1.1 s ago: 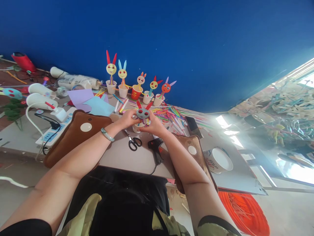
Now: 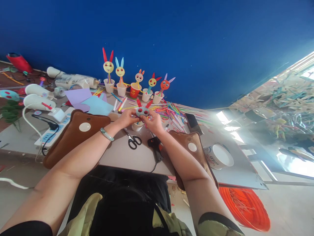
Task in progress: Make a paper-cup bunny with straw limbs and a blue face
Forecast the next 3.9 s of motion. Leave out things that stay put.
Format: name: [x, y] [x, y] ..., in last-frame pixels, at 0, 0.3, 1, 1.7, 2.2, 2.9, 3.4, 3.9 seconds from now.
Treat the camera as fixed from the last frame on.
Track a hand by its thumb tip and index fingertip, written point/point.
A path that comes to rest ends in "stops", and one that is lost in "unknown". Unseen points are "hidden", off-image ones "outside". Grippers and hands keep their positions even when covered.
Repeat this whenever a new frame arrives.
blue-faced paper-cup bunny with red ears: [141, 116] [140, 116] [141, 116] [140, 116] [139, 118] [140, 118] [140, 111] [143, 108]
left hand: [143, 119]/[142, 117] [142, 119]/[142, 118] [142, 119]/[142, 118] [142, 120]/[141, 113] [136, 121]/[142, 107] [133, 131]/[135, 119] [137, 124]/[140, 113] [139, 118]/[138, 110]
right hand: [141, 115]/[142, 115] [141, 115]/[141, 116] [141, 116]/[144, 107] [142, 112]/[148, 103] [151, 106]/[152, 105] [169, 96]/[169, 96] [144, 124]/[145, 109] unknown

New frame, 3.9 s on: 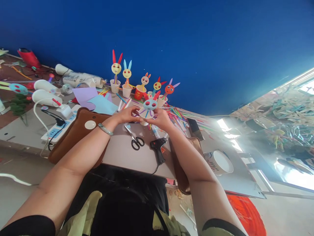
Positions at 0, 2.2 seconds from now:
left hand: [144, 120]/[143, 112] [146, 116]/[145, 106]

